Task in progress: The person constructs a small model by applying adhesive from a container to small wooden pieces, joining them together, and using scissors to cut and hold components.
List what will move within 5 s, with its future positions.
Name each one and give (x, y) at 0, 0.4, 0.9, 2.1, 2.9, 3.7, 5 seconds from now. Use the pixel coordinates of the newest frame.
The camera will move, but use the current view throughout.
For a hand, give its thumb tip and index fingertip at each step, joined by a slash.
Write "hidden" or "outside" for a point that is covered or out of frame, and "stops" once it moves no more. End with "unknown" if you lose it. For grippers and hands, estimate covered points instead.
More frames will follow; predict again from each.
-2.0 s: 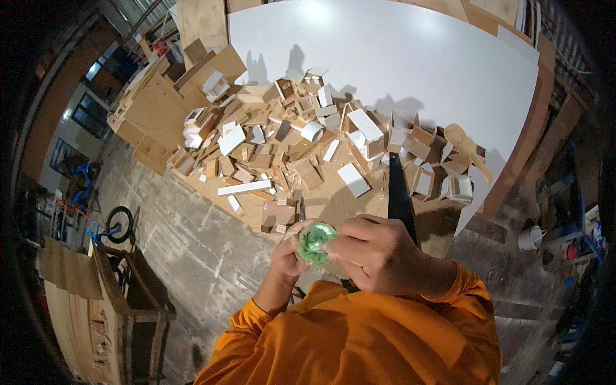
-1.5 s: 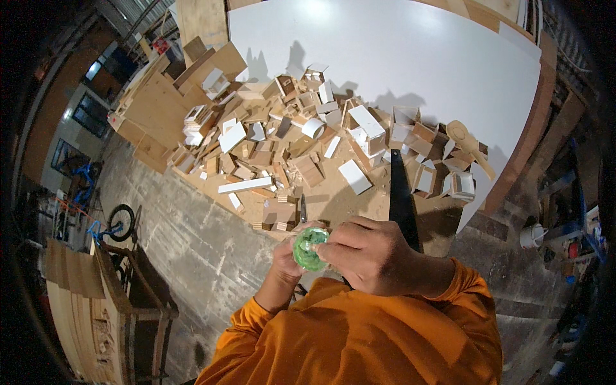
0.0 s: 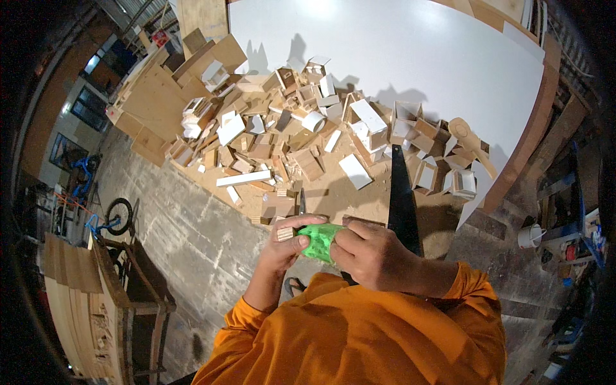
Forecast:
green plastic glue container: (320, 242) (317, 237) (319, 240) (355, 186) (347, 185) stops
small plywood block: (285, 234) (283, 232) (288, 237) (335, 197) (324, 218) (322, 219) (303, 220)
thin glue applicator stick: hidden (329, 233) hidden (367, 181) (344, 211) (343, 218) (364, 191)
left hand: (302, 238)/(319, 220) (290, 233)/(310, 213) (301, 239)/(317, 220) (346, 188)/(344, 180) (341, 221)/(334, 193) (338, 222)/(325, 187) (306, 236)/(294, 186)
right hand: (343, 263)/(342, 250) (353, 251)/(345, 239) (341, 244)/(339, 238) (381, 180)/(377, 179) (358, 214)/(358, 208) (360, 226)/(357, 224) (377, 195)/(374, 192)

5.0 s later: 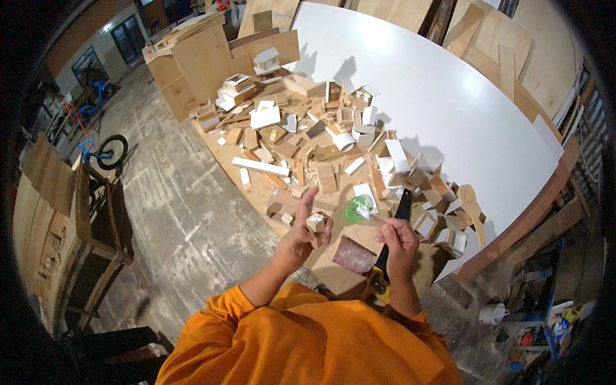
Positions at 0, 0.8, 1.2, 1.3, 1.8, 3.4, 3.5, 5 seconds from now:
small plywood block: (316, 223) (289, 216) (298, 213) (310, 218) (305, 201) (291, 193) stops
left hand: (315, 238)/(317, 191) (280, 210)/(287, 198) (305, 225)/(293, 193) (310, 229)/(300, 196) (262, 226)/(255, 193) (282, 214)/(284, 199) (282, 213)/(284, 199) (284, 201)/(284, 191)
right hand: (384, 226)/(382, 222) (368, 208)/(372, 201) (334, 215)/(329, 209) (332, 216)/(321, 212) (313, 203)/(310, 190) (289, 199)/(294, 187) (289, 199)/(294, 187) (318, 206)/(320, 191)

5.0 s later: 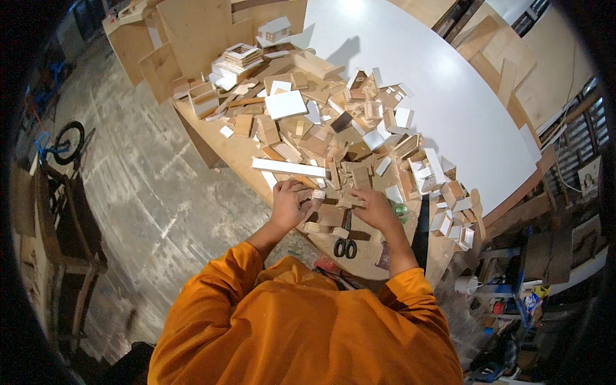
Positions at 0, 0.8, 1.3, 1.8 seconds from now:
left hand: (311, 205)/(311, 193) (305, 205)/(308, 192) (304, 202)/(304, 187) (295, 209)/(293, 199)
right hand: (353, 210)/(352, 194) (339, 212)/(341, 200) (337, 213)/(343, 193) (345, 234)/(355, 224)

